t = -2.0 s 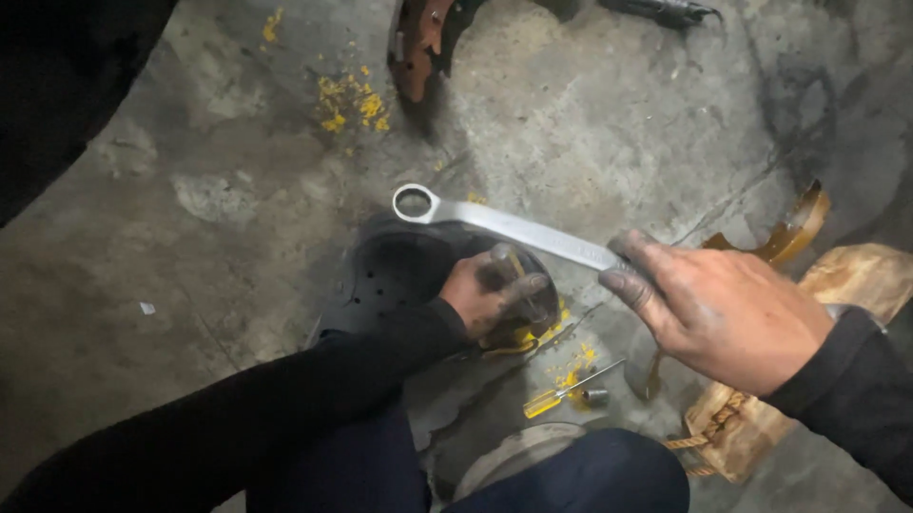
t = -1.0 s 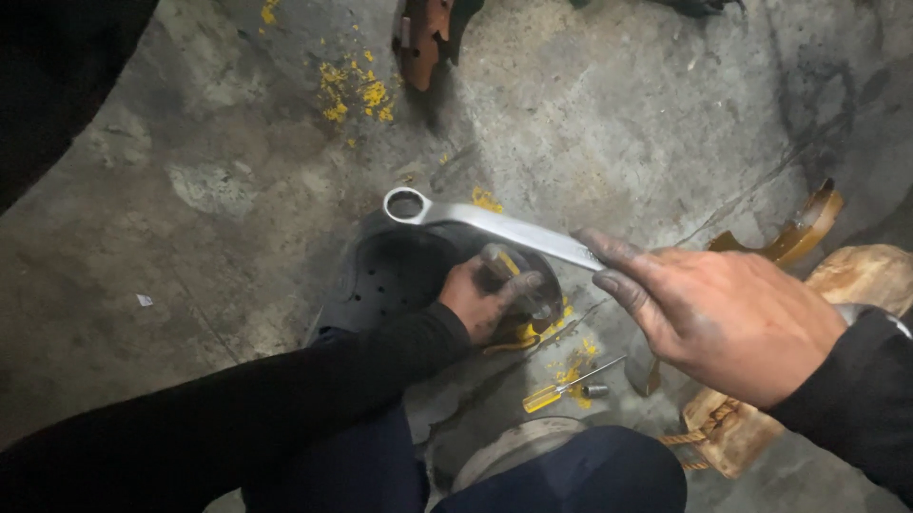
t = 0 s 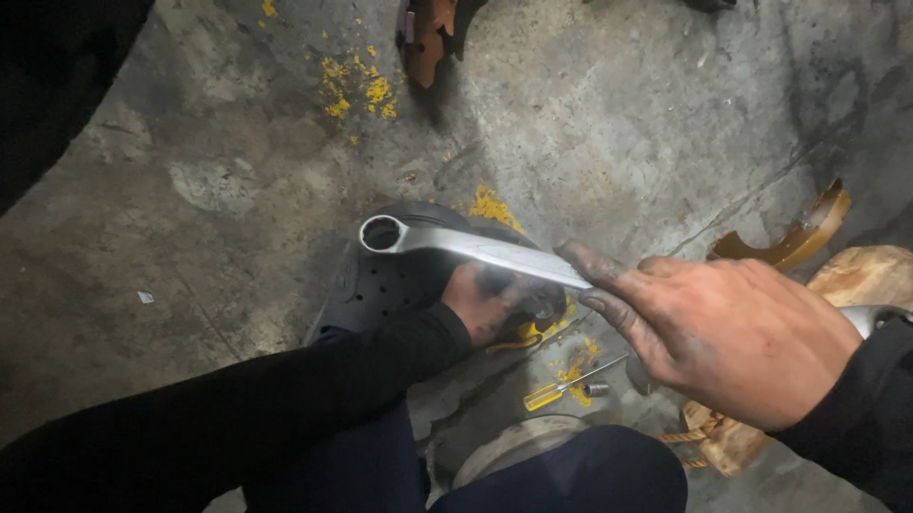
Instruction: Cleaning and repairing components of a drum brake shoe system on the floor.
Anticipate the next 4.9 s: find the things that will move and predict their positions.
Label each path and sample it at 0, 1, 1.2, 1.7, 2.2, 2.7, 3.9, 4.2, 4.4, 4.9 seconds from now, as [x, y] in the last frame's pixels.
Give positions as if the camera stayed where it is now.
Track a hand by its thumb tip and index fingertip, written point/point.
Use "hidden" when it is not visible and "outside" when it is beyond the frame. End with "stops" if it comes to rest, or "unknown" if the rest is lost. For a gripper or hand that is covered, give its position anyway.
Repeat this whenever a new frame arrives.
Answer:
large silver ring wrench: [564, 272] [622, 298] [619, 282] [613, 291] [621, 300] [612, 310] [636, 305] [628, 300] [617, 311] [600, 313]
left hand: [526, 287]/[516, 279] [530, 311]/[531, 286] [518, 297]/[520, 282] [531, 293]/[533, 284] [529, 300]/[534, 286] [525, 299]/[531, 291] [531, 301]/[521, 302] [534, 299]/[529, 294] [529, 305]/[523, 286] [523, 310]/[518, 282]
right hand: [624, 326]/[582, 252] [697, 357]/[665, 277] [710, 344]/[683, 264] [684, 357]/[651, 275] [685, 361]/[649, 277] [691, 376]/[646, 291] [698, 360]/[687, 292] [691, 354]/[665, 280] [686, 372]/[652, 295] [668, 371]/[638, 288]

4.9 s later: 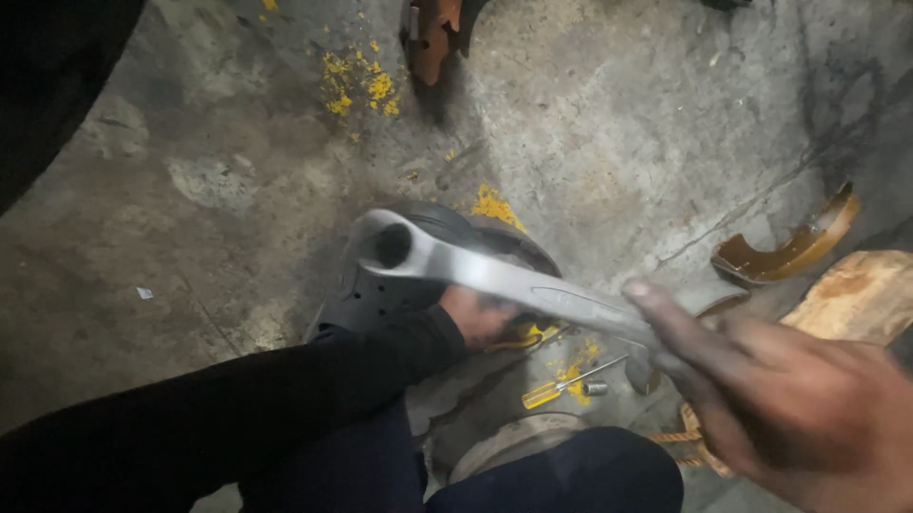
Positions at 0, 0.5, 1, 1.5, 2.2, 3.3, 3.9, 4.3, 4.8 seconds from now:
large silver ring wrench: [599, 313] [707, 279] [609, 255] [562, 253] stops
black and yellow flat screwdriver: [505, 289] [504, 288] [431, 313] [462, 436] [558, 437] [575, 396] [565, 357] [533, 417] [528, 355]
dark brake shoe with metal lever: [502, 238] [502, 238] [502, 238] [502, 238] [509, 259] [497, 252] [497, 243] [492, 258] [479, 232]
left hand: [521, 304]/[516, 275] [530, 297]/[522, 281] [490, 324]/[482, 303] [481, 437]/[510, 419] [522, 278]/[530, 219] [487, 256]/[524, 223] [480, 254]/[517, 219] [482, 261]/[516, 220] [463, 233]/[457, 212]
right hand: [667, 380]/[639, 293] [779, 364]/[792, 327] [629, 296]/[651, 297] [580, 429]/[556, 398] [625, 445]/[615, 428] [636, 394]/[630, 384] [649, 337]/[653, 334] [632, 423]/[641, 405] [611, 414]/[616, 391]

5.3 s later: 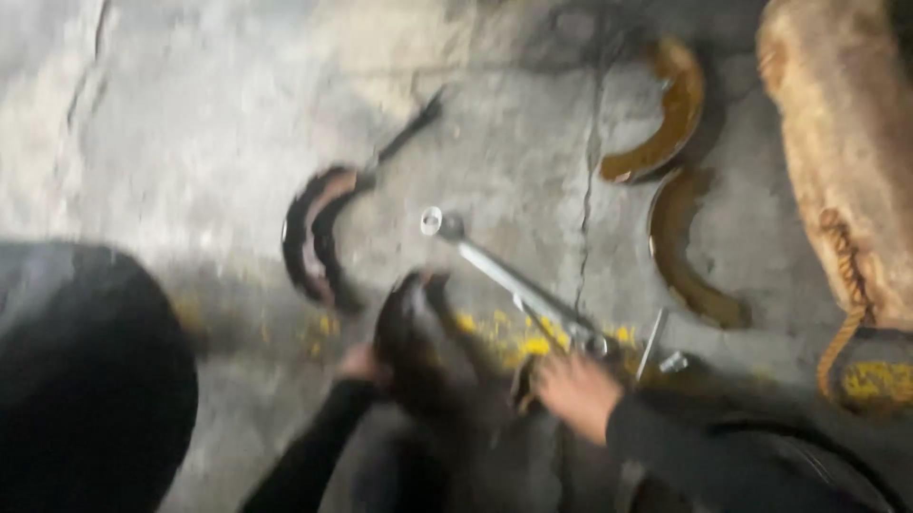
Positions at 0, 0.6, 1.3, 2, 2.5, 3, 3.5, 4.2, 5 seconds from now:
black and yellow flat screwdriver: [559, 352] [585, 345] stops
dark brake shoe with metal lever: [399, 342] [385, 377] [390, 357] [387, 356] [396, 351] stops
yellow-handled needle-nose pliers: [528, 382] [578, 392] [527, 366] [527, 344] [531, 342] [532, 345] [530, 340] [529, 338] [535, 342]
left hand: [389, 358]/[380, 352] [411, 476]/[444, 438] [364, 455]/[382, 423] [444, 427]/[465, 407] [470, 419]/[495, 389] [473, 425]/[498, 379] [480, 427]/[500, 380] stops
right hand: [564, 386]/[551, 377] [589, 421]/[582, 383] [489, 407]/[498, 376] [500, 373]/[508, 352] [520, 377]/[510, 347] [523, 384]/[513, 345] [526, 373]/[512, 339] [525, 367]/[508, 326] [532, 368]/[512, 335]

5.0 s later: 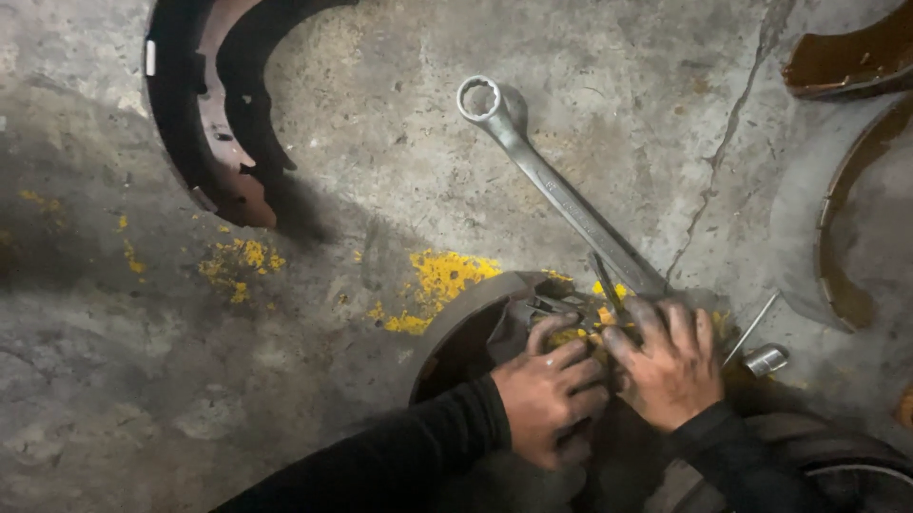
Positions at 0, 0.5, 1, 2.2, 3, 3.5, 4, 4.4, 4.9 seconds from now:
dark brake shoe with metal lever: [456, 338] [449, 331] [443, 343] [449, 331] [416, 326] [431, 310] [427, 312] [431, 311] [434, 305]
left hand: [577, 450]/[605, 396] [545, 460]/[595, 402] [568, 448]/[608, 394] [596, 403]/[637, 384] [578, 366]/[554, 350] [585, 369]/[558, 337] [584, 364]/[558, 329] stops
right hand: [623, 372]/[605, 327] [630, 361]/[614, 323] [635, 343]/[613, 309] [642, 360]/[637, 335] [620, 354]/[621, 320] [627, 351]/[626, 301] [633, 348]/[636, 304] [631, 355]/[639, 321] [627, 353]/[640, 328]

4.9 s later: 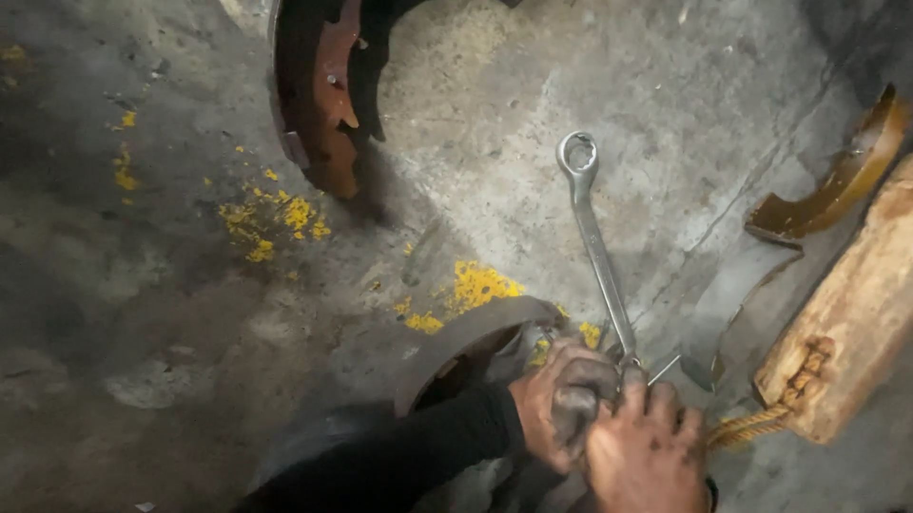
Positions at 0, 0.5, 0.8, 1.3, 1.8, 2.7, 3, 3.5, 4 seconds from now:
large silver ring wrench: [602, 265] [602, 265] [602, 265] [602, 265] [602, 265] [602, 265] [602, 265] [602, 265] [583, 274]
black and yellow flat screwdriver: [559, 388] [559, 388] [559, 388] [559, 388] [559, 388] [572, 411] [537, 402] [482, 477] [565, 318]
dark brake shoe with metal lever: [449, 346] [449, 341] [444, 343] [472, 385] [486, 410] [381, 354] [490, 438] [476, 428] [570, 288]
yellow-handled needle-nose pliers: hidden hidden hidden [589, 380] [550, 410] [506, 386] stops
left hand: [586, 429]/[588, 407] [584, 442]/[590, 413] [573, 447]/[597, 411] [539, 452]/[561, 372] [531, 400]/[513, 331] [398, 358]/[361, 336] [500, 459]/[476, 403] [479, 501]/[495, 493] [567, 366]/[609, 330]
right hand: [605, 425]/[615, 405] [600, 420]/[609, 396] [602, 434]/[611, 413] [606, 454]/[615, 405] [553, 473]/[555, 454] [579, 454]/[580, 433] [553, 448]/[553, 425] [536, 488]/[579, 447] [629, 339]/[657, 312]

